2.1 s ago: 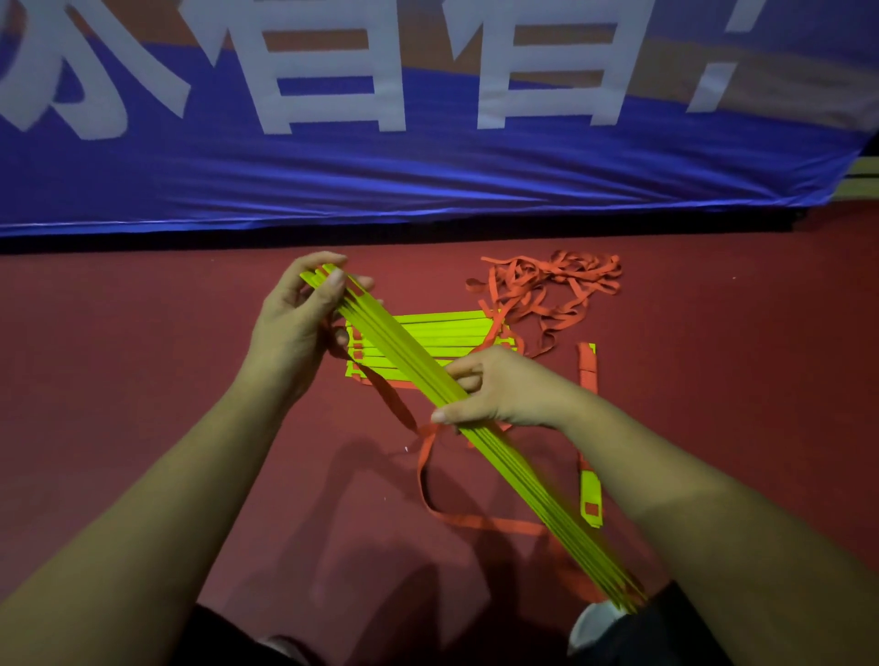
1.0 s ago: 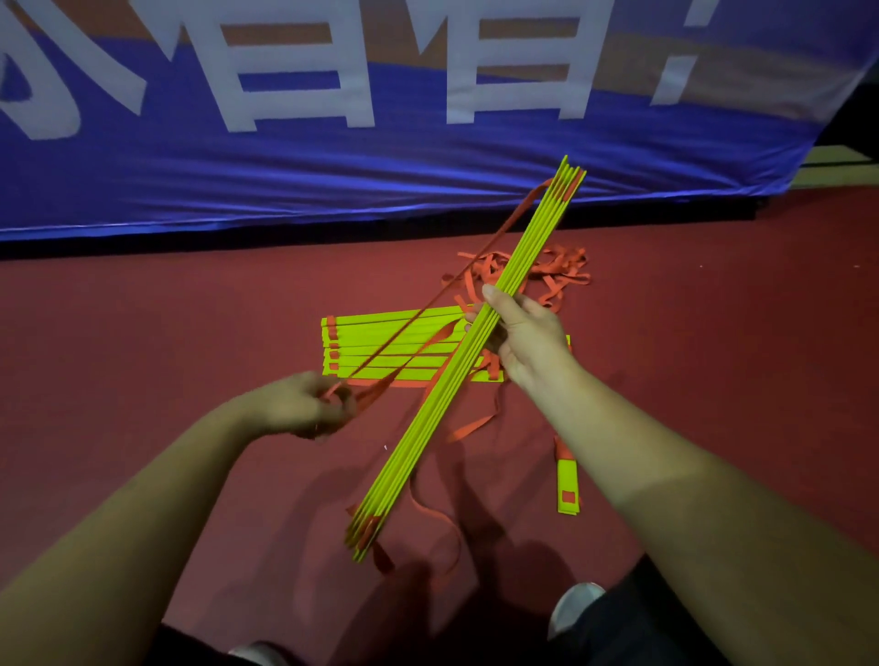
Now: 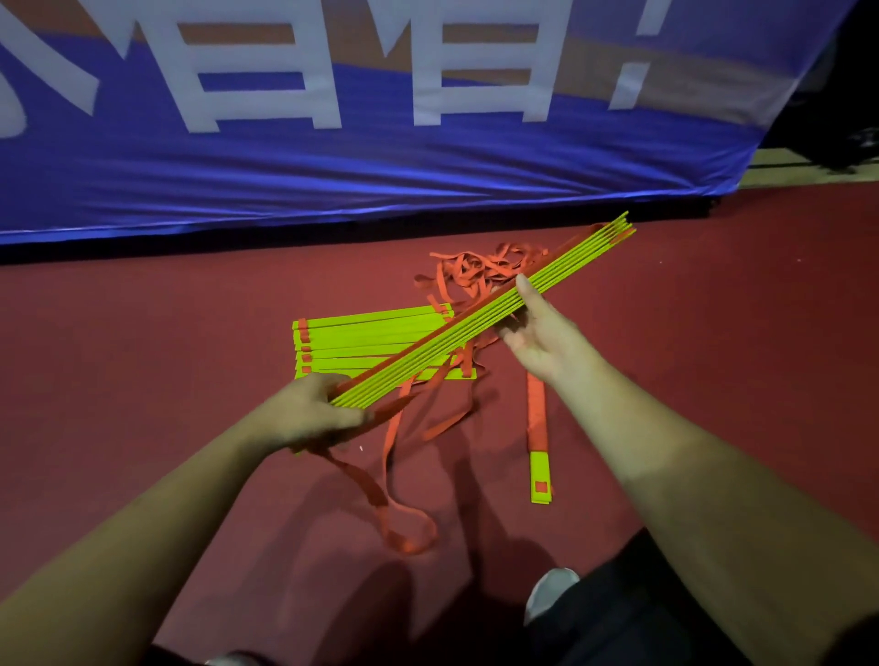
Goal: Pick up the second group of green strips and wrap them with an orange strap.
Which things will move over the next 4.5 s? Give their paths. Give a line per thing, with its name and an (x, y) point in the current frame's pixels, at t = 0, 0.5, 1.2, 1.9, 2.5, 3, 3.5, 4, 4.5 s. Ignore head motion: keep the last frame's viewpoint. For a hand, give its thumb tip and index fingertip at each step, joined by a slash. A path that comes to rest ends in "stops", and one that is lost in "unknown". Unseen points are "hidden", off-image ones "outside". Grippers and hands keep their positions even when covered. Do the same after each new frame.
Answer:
bundle of green strips: (464, 330) (430, 412) (444, 416) (450, 396) (456, 394) (444, 400) (414, 381) (393, 394) (424, 398)
long orange strap: (357, 412) (348, 409) (351, 394) (343, 339) (342, 330) (341, 332) (312, 345) (278, 344) (301, 341)
left hand: (373, 419)/(355, 414) (352, 418)/(339, 384) (359, 383)/(350, 374) (308, 316)/(304, 326) (292, 266)/(345, 283) (349, 297)/(351, 318) (335, 292)/(334, 310) (301, 296)/(309, 289) (320, 292)/(313, 305)
right hand: (514, 281)/(506, 283) (401, 373)/(407, 353) (408, 410)/(433, 422) (417, 375)/(434, 393) (406, 360)/(419, 379) (392, 353)/(423, 362) (366, 365)/(380, 331) (344, 381)/(357, 381) (358, 362)/(372, 355)

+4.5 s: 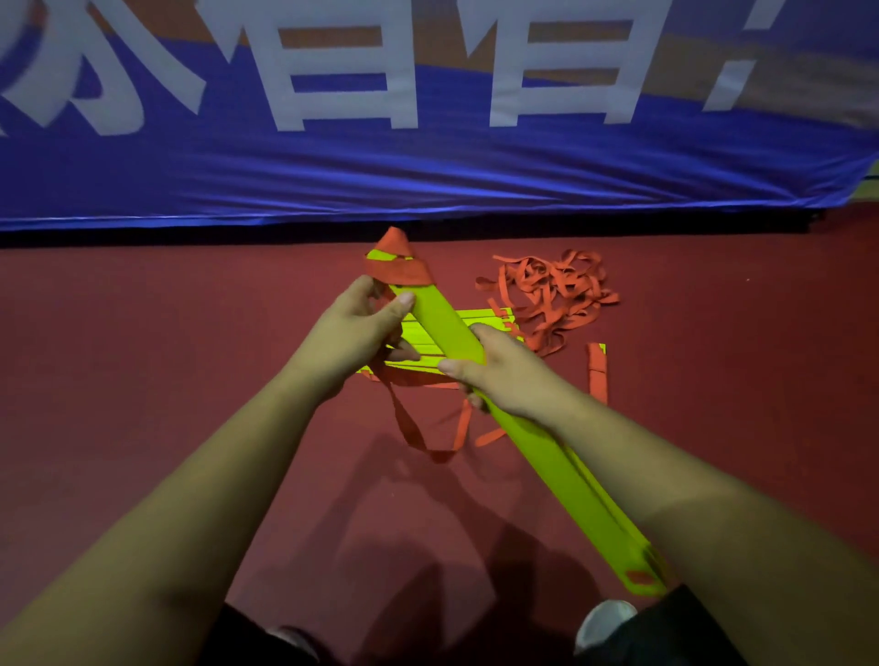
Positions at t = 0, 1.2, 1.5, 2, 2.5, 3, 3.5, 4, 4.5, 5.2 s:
bundle of green strips: (505, 405) (536, 400) (526, 402) (510, 360) (493, 372) (511, 372) (499, 364) (503, 367) (485, 371) (498, 372)
long orange strap: (389, 336) (449, 337) (436, 310) (426, 288) (416, 286) (416, 284) (413, 290) (417, 281) (406, 273) (406, 296)
left hand: (412, 289)/(402, 301) (477, 309)/(469, 318) (452, 290)/(447, 297) (450, 288)/(428, 316) (436, 274)/(433, 292) (440, 284)/(429, 306) (427, 287)/(432, 291) (440, 270)/(435, 292) (419, 264)/(416, 280) (430, 279)/(431, 299)
right hand: (440, 362)/(453, 356) (486, 390)/(510, 371) (475, 375)/(475, 354) (481, 315)/(470, 301) (462, 354)/(462, 354) (474, 348)/(494, 337) (461, 368)/(466, 330) (464, 372)/(481, 353) (472, 342)/(453, 345) (454, 351)/(469, 327)

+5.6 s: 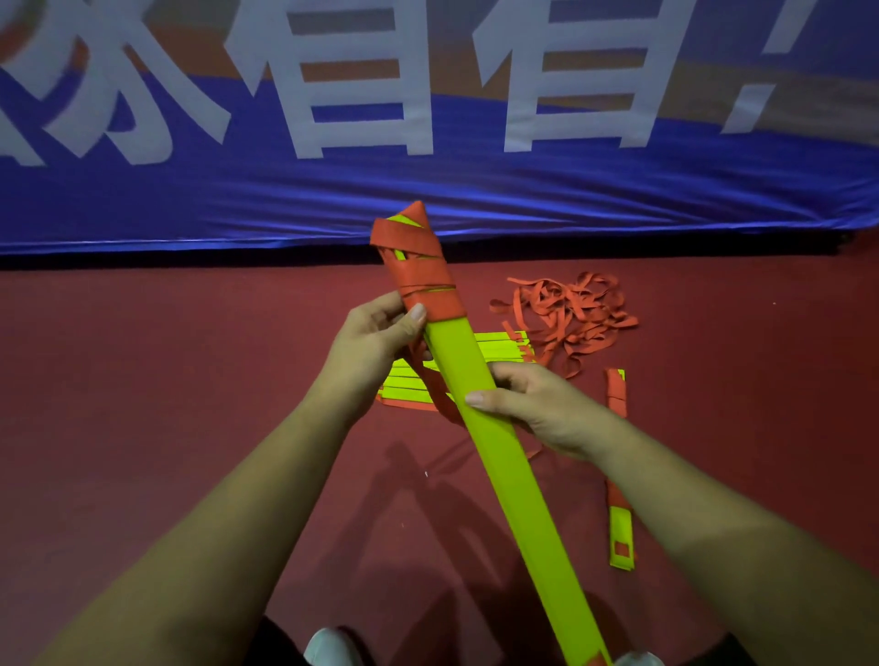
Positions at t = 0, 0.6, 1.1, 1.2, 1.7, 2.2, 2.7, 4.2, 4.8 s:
bundle of green strips: (494, 433) (513, 395) (508, 418) (504, 408) (509, 390) (484, 385) (514, 379) (491, 364) (482, 377)
long orange strap: (426, 309) (434, 323) (428, 308) (432, 300) (435, 327) (412, 297) (438, 290) (430, 285) (433, 292)
left hand: (426, 310)/(440, 311) (469, 320)/(450, 360) (429, 319)/(437, 340) (434, 313)/(438, 338) (473, 330)/(456, 364) (435, 322)/(430, 320) (443, 336)/(432, 359) (462, 310)/(433, 341) (442, 318)/(450, 322)
right hand: (467, 399)/(455, 396) (488, 389)/(510, 380) (479, 393)/(473, 390) (490, 389)/(475, 379) (485, 392)/(505, 380) (483, 401)/(463, 391) (489, 376)/(497, 370) (484, 375)/(479, 354) (477, 396)/(470, 392)

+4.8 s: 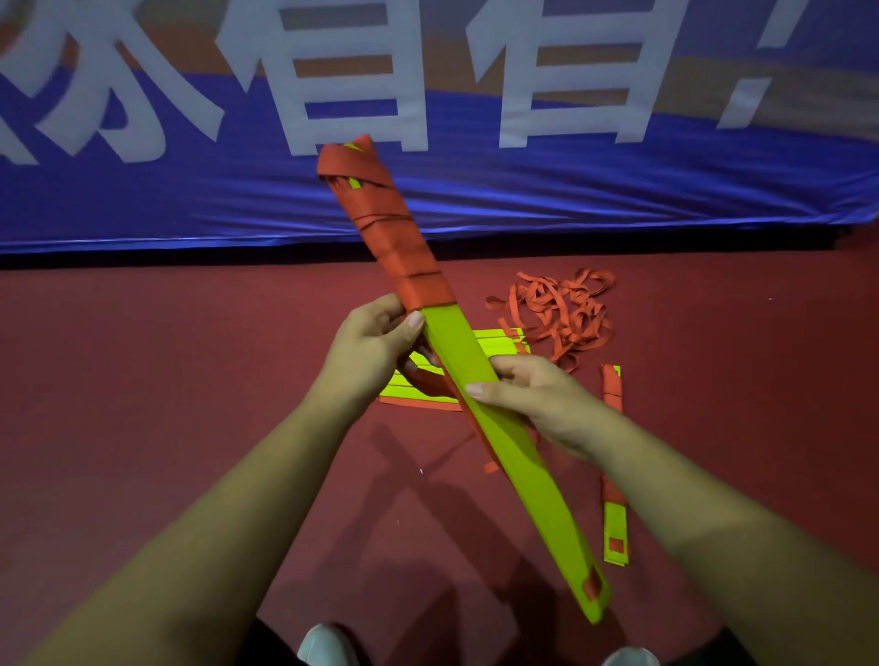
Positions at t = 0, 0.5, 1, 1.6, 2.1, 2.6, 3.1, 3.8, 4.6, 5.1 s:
bundle of green strips: (470, 373) (493, 375) (462, 367) (487, 373) (457, 348) (458, 345) (451, 355) (461, 342) (452, 337) (463, 328)
long orange strap: (419, 288) (430, 293) (410, 294) (428, 296) (406, 274) (408, 286) (389, 280) (411, 280) (409, 277) (430, 284)
left hand: (428, 315)/(437, 318) (449, 321)/(431, 352) (428, 316)/(433, 321) (448, 320)/(433, 350) (417, 310)/(416, 315) (433, 319)/(431, 326) (403, 319)/(415, 310) (437, 306)/(433, 335) (426, 303)/(423, 324) (450, 329)/(445, 334)
right hand: (464, 393)/(459, 389) (472, 379)/(494, 373) (466, 392)/(470, 370) (466, 396)/(486, 381) (476, 355)/(478, 355) (465, 378)/(487, 345) (464, 366)/(448, 383) (465, 370)/(471, 357) (465, 382)/(488, 359) (478, 386)/(479, 346)

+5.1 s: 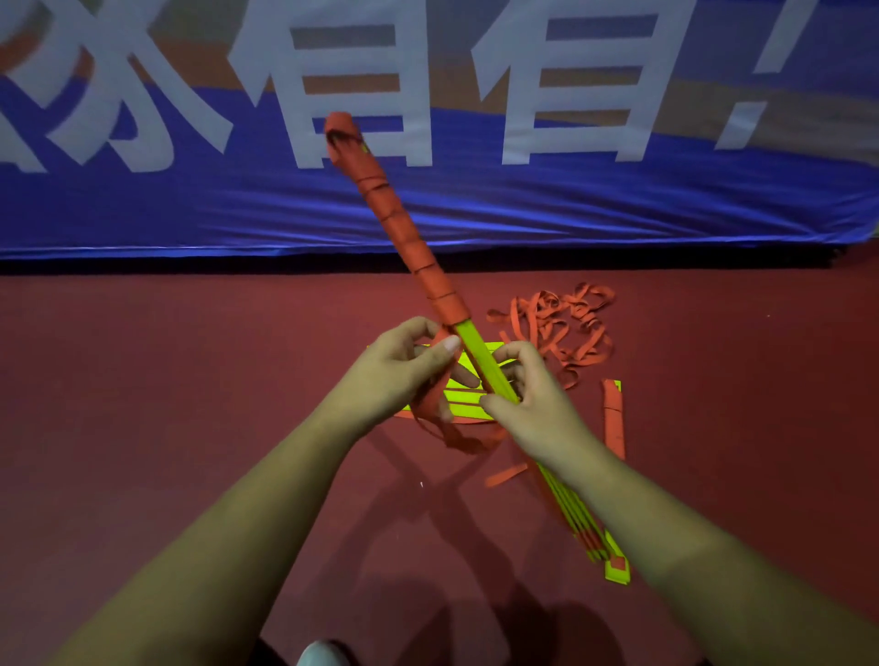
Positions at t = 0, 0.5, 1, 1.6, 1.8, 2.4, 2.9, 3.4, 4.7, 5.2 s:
bundle of green strips: (471, 343) (458, 367) (440, 315) (471, 327) (462, 342) (424, 320) (444, 286) (435, 297) (451, 264) (480, 261)
long orange strap: (439, 299) (413, 303) (417, 288) (438, 287) (424, 301) (400, 294) (424, 280) (419, 287) (436, 277) (459, 279)
left hand: (459, 344)/(453, 349) (429, 330)/(418, 350) (438, 330)/(429, 335) (464, 323)/(445, 347) (458, 326)/(448, 348) (421, 327)/(421, 332) (431, 344)/(422, 350) (418, 346)/(407, 362) (414, 366)/(422, 363) (408, 304)/(449, 341)
right hand: (484, 400)/(486, 361) (461, 404)/(465, 366) (489, 378)/(454, 397) (486, 358)/(491, 356) (471, 380)/(491, 362) (481, 364)/(447, 411) (509, 351)/(467, 372) (475, 357)/(471, 349) (502, 343)/(472, 358) (509, 336)/(499, 334)

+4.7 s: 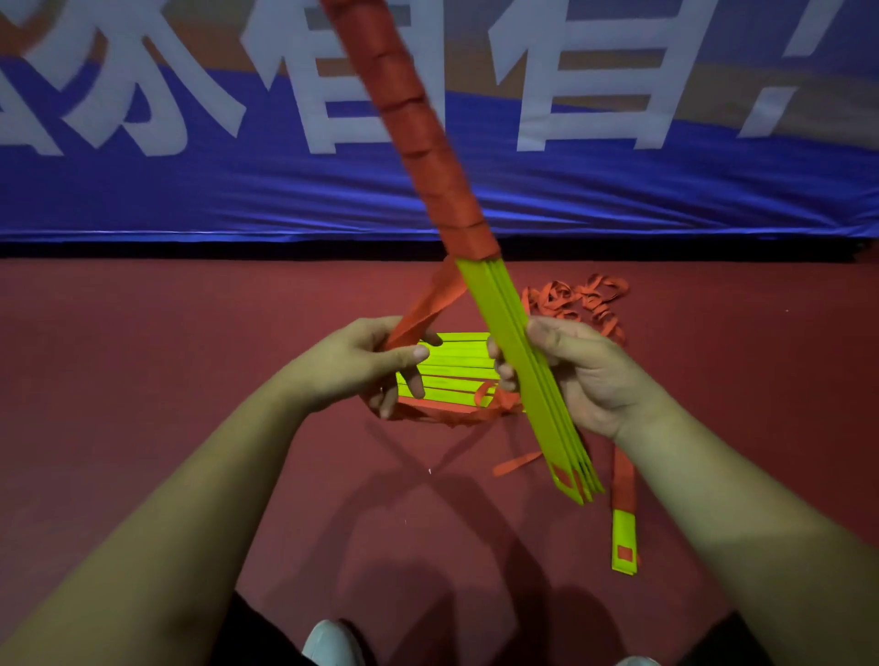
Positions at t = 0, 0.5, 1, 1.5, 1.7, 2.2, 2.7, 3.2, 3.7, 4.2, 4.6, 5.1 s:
bundle of green strips: (470, 247) (499, 245) (479, 250) (450, 262) (459, 273) (462, 335) (426, 301) (452, 306) (426, 283) (441, 258) (429, 290) (424, 273)
long orange strap: (453, 261) (477, 263) (466, 264) (446, 271) (452, 276) (442, 302) (413, 288) (439, 292) (419, 272) (444, 268) (424, 282) (417, 267)
left hand: (429, 351)/(437, 348) (425, 287)/(465, 326) (440, 316)/(447, 310) (458, 327)/(452, 321) (445, 334)/(454, 343) (490, 325)/(461, 351) (455, 323)/(459, 322) (467, 329)/(454, 350) (431, 318)/(437, 311) (455, 318)/(437, 334) (449, 322)/(439, 335) (431, 320)/(435, 314)
right hand: (521, 328)/(488, 344) (526, 322)/(515, 320) (513, 336)/(509, 328) (498, 355)/(477, 347) (485, 358)/(480, 354) (458, 393)/(497, 365) (474, 390)/(468, 391) (469, 388)/(490, 366) (483, 363)/(447, 373) (499, 357)/(493, 336) (465, 378)/(480, 348) (494, 352)/(459, 377)

